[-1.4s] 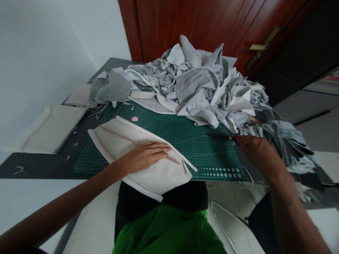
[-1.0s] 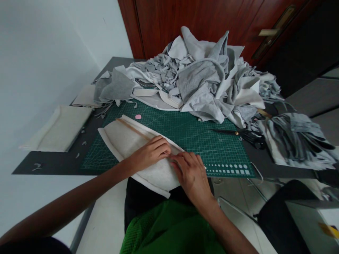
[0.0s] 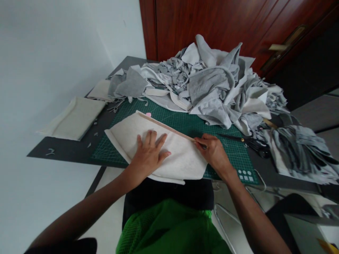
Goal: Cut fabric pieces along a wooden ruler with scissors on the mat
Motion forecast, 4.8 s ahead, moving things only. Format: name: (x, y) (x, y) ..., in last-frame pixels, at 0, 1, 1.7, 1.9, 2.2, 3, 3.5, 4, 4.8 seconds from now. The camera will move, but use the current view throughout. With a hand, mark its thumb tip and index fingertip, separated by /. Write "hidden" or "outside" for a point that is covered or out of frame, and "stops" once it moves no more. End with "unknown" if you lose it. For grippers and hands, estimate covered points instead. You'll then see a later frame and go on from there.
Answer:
wooden ruler: (167, 128) (181, 128) (157, 122) (150, 122) (156, 123) (187, 131) (194, 133) stops
left hand: (168, 150)/(164, 136) (184, 146)/(194, 141) (182, 143)/(184, 145) (182, 146)/(180, 150) (182, 144)/(183, 148) (179, 138)/(183, 138) (181, 128)/(185, 126) (173, 122)/(172, 123) (180, 126)/(180, 128)
right hand: (196, 142)/(192, 142) (210, 136)/(205, 137) (186, 134)/(181, 136) (180, 132)/(175, 133) (188, 131)/(184, 130) (216, 138)/(213, 139) (225, 142)/(222, 143) stops

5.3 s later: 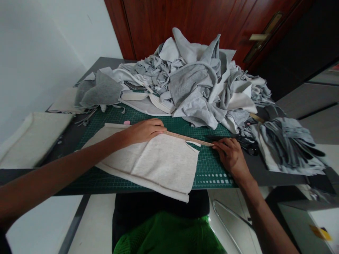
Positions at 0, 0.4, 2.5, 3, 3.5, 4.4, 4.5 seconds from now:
cream fabric piece with curled edges: (144, 158) (140, 158) (125, 163) stops
wooden ruler: (180, 137) (189, 140) (188, 162) (191, 166) stops
black tailor's scissors: (239, 140) (233, 139) (223, 198) (208, 188) (199, 186) (199, 184) (198, 183)
left hand: (163, 131)/(166, 134) (167, 134)/(169, 135) (156, 148)/(162, 149) (157, 149)/(162, 151) stops
right hand: (214, 146)/(210, 144) (243, 141)/(236, 138) (247, 228)/(229, 207) (220, 205)/(222, 210) (206, 210)/(213, 210) (208, 206)/(212, 203) (207, 203)/(212, 203)

